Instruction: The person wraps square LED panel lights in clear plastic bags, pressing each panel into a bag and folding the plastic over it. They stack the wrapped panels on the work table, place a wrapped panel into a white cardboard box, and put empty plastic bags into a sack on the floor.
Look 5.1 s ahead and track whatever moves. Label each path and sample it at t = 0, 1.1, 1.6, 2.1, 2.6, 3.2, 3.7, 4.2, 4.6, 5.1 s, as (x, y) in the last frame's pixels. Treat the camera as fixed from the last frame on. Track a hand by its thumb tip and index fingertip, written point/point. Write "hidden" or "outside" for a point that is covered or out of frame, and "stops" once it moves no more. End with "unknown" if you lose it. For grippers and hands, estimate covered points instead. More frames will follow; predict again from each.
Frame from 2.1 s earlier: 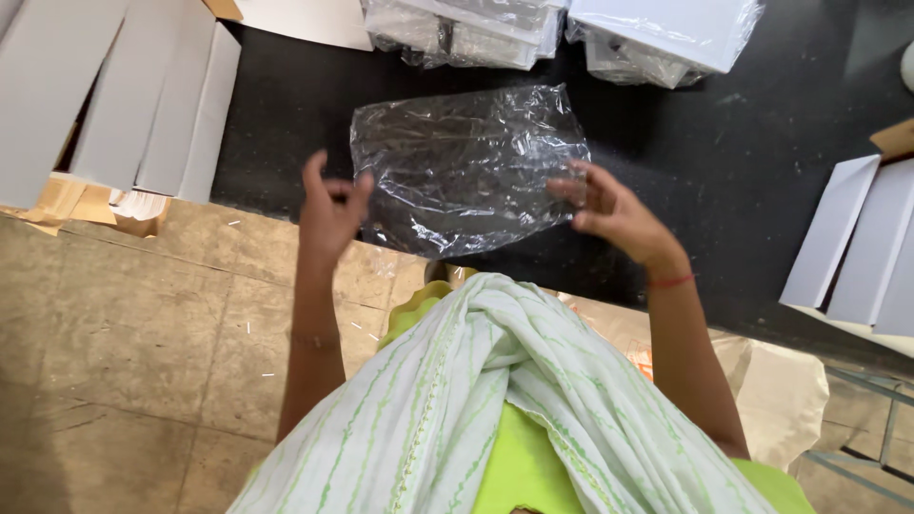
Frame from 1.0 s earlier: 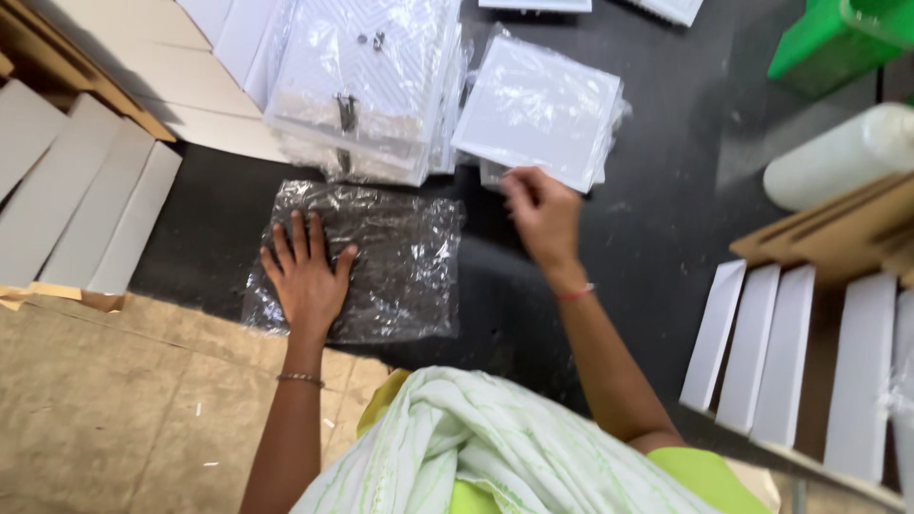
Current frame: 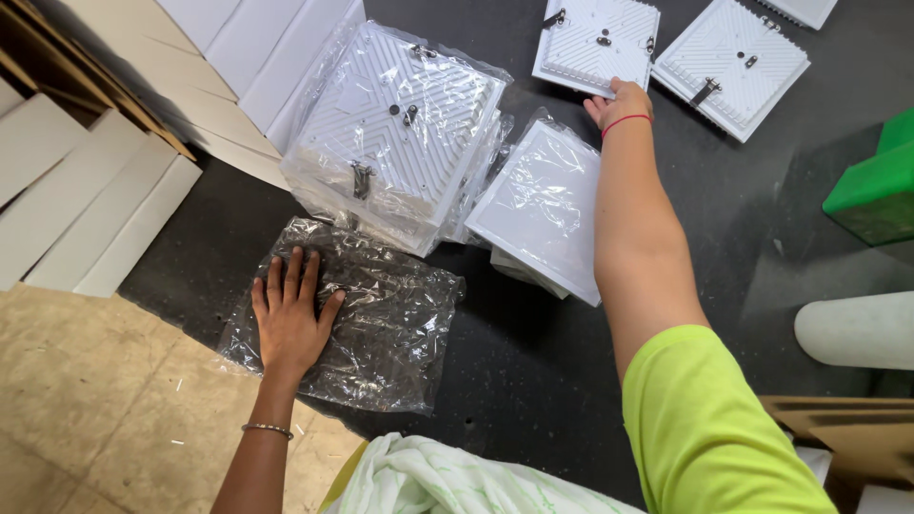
clear plastic bag: (347, 317) (343, 316) (340, 311) (319, 304) (352, 293) (367, 275) (351, 283) (309, 310) (278, 328) (287, 316)
square white LED panel: (598, 40) (606, 21) (593, 226) (578, 468) (574, 438) (587, 416) (588, 427) (576, 438) (458, 459) (395, 452)
square white LED panel: (586, 81) (599, 49) (580, 239) (559, 453) (599, 424) stops
left hand: (341, 294)/(312, 253) (337, 292)/(308, 253) (325, 294)/(297, 256) (355, 265)/(346, 238) (368, 221)/(378, 202) (377, 185)/(382, 173) (389, 202)/(388, 208) (402, 328)/(419, 291) (354, 353)/(377, 337) (347, 360)/(393, 327)
right hand: (614, 65)/(610, 68) (615, 8)/(615, 7) unknown

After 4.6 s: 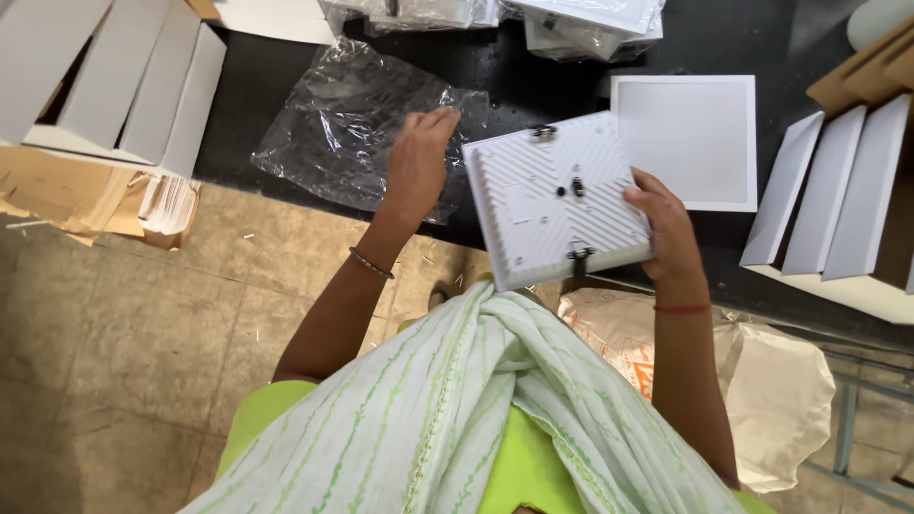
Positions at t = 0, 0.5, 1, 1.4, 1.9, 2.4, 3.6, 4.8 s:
clear plastic bag: (364, 131) (369, 117) (383, 119) (347, 122) (362, 113) (368, 116) (459, 140) (465, 101)
square white LED panel: (560, 197) (504, 199) (503, 187) (463, 162) (464, 157) (442, 153) (457, 143) (465, 104)
left hand: (437, 144)/(454, 120) (431, 155)/(468, 99) (453, 175)/(494, 134) (437, 165)/(467, 116) (463, 148)/(464, 146) (477, 153)/(459, 121) (398, 184)/(426, 158) (438, 114)/(438, 83)
right hand: (633, 193)/(620, 170) (551, 166)/(534, 134) (545, 139)/(531, 137) (525, 187)/(516, 164) (526, 181)/(519, 162) (503, 182)/(500, 159) (511, 197)/(520, 176) (614, 73)/(679, 21)

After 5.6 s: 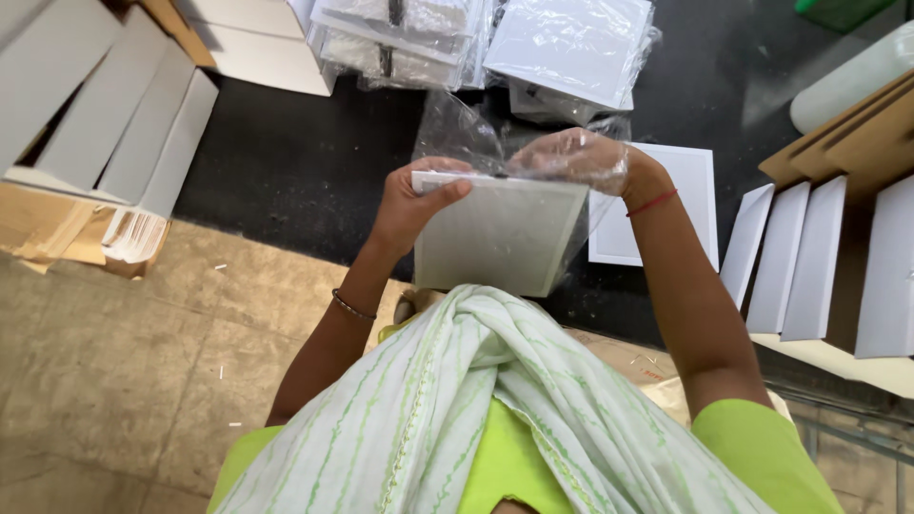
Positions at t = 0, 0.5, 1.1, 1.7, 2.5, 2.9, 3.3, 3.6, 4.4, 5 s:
clear plastic bag: (503, 207) (490, 210) (497, 211) (501, 207) (490, 217) (490, 209) (489, 213) (485, 212) (564, 2) (574, 20)
square white LED panel: (497, 231) (473, 231) (478, 229) (490, 221) (486, 223) (487, 213) (486, 216) (485, 215) outside (571, 18)
left hand: (463, 186)/(464, 174) (469, 146)/(464, 133) (482, 188)/(483, 147) (456, 189)/(491, 188) (517, 188)/(525, 187) (486, 208)/(507, 189) (496, 209)/(500, 180) (490, 210)/(481, 181) (387, 170)/(374, 108) (407, 192)/(409, 152)
right hand: (537, 168)/(514, 165) (501, 191)/(488, 167) (504, 173)/(488, 162) (497, 174)/(491, 176) (512, 191)/(498, 180) (505, 170)/(496, 171) (502, 173)/(496, 175) (494, 201)/(495, 187) (556, 56)/(556, 43) (532, 125)/(544, 96)

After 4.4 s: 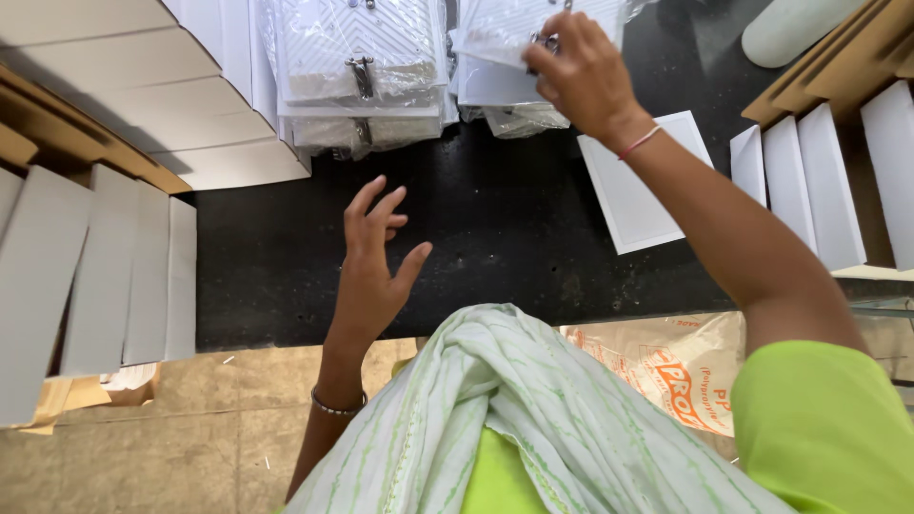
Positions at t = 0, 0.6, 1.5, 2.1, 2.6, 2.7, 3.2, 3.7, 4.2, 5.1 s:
clear plastic bag: (540, 24) (568, 49) stops
square white LED panel: (540, 21) (565, 48) stops
clear plastic bag: hidden hidden hidden (685, 129) (455, 204) (434, 213) (378, 249) (391, 216) (408, 226) (429, 245)
left hand: (428, 244)/(401, 190) (443, 252)/(433, 213) (552, 258)/(556, 231) (534, 207)/(545, 160) (384, 266)/(382, 255) (386, 292)/(372, 283) (466, 321)/(433, 278) (449, 262)/(440, 235) (436, 248)/(422, 233) (320, 264)/(325, 268)
right hand: (538, 72)/(537, 62) (539, 147)/(546, 118) (913, 182)/outside (687, 258)/(681, 235) (531, 265)/(518, 263) (520, 257)/(510, 261) (470, 214)/(451, 219) (489, 279)/(466, 268) (513, 248)/(489, 240) (411, 220)/(401, 161)

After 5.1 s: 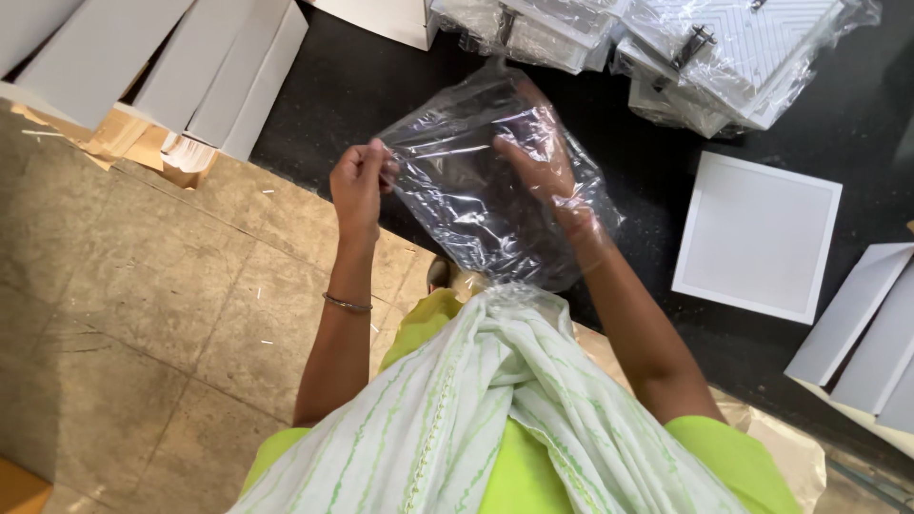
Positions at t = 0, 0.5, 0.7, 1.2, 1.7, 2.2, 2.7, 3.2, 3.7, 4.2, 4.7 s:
square white LED panel: (757, 238) (757, 238) (757, 238) (757, 238) (751, 243) (783, 237) (657, 270) (608, 238) (577, 224) (533, 181) (529, 175)
clear plastic bag: (493, 183) (455, 152) (455, 158) (455, 150) (451, 150) (464, 160) (491, 166) (486, 187) (504, 186) (553, 200) (553, 191)
left hand: (385, 145)/(387, 152) (364, 158)/(342, 133) (447, 148)/(431, 109) (503, 214)/(473, 131) (489, 236)/(500, 191) (521, 222)/(518, 205) (547, 209)/(554, 190) (556, 226)/(558, 214) (616, 246)/(621, 237) (615, 296)/(624, 256) (516, 221)/(542, 195)
right hand: (490, 149)/(512, 84) (533, 204)/(559, 159) (489, 250)/(531, 181) (646, 280)/(664, 236) (708, 318)/(743, 272) (750, 285)/(760, 258) (766, 252)/(750, 240) (693, 240)/(677, 233) (654, 236)/(641, 229) (598, 205)/(594, 190) (616, 198)/(616, 162)

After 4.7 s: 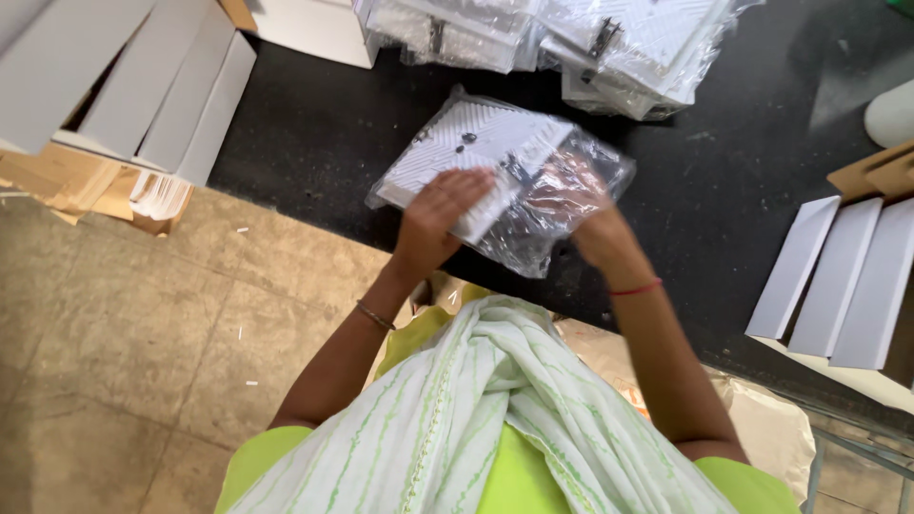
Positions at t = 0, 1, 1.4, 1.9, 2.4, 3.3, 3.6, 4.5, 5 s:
square white LED panel: (474, 164) (514, 242) (522, 235) (522, 237) (524, 238) (518, 233) (516, 233) (643, 102) outside
clear plastic bag: (500, 178) (535, 209) (540, 221) (535, 223) (532, 228) (518, 231) (517, 231) (644, 100) outside
left hand: (467, 209)/(486, 179) (491, 151)/(480, 144) (519, 174)/(527, 157) (525, 177)/(525, 146) (492, 178)/(530, 182) (535, 181)/(552, 174) (512, 172)/(529, 165) (406, 133)/(405, 113) (428, 160)/(425, 146)
right hand: (560, 179)/(558, 147) (531, 199)/(521, 186) (546, 178)/(540, 180) (537, 166)/(527, 184) (538, 163)/(526, 180) (542, 164)/(527, 177) (536, 163)/(525, 176) (728, 76)/(726, 66) outside

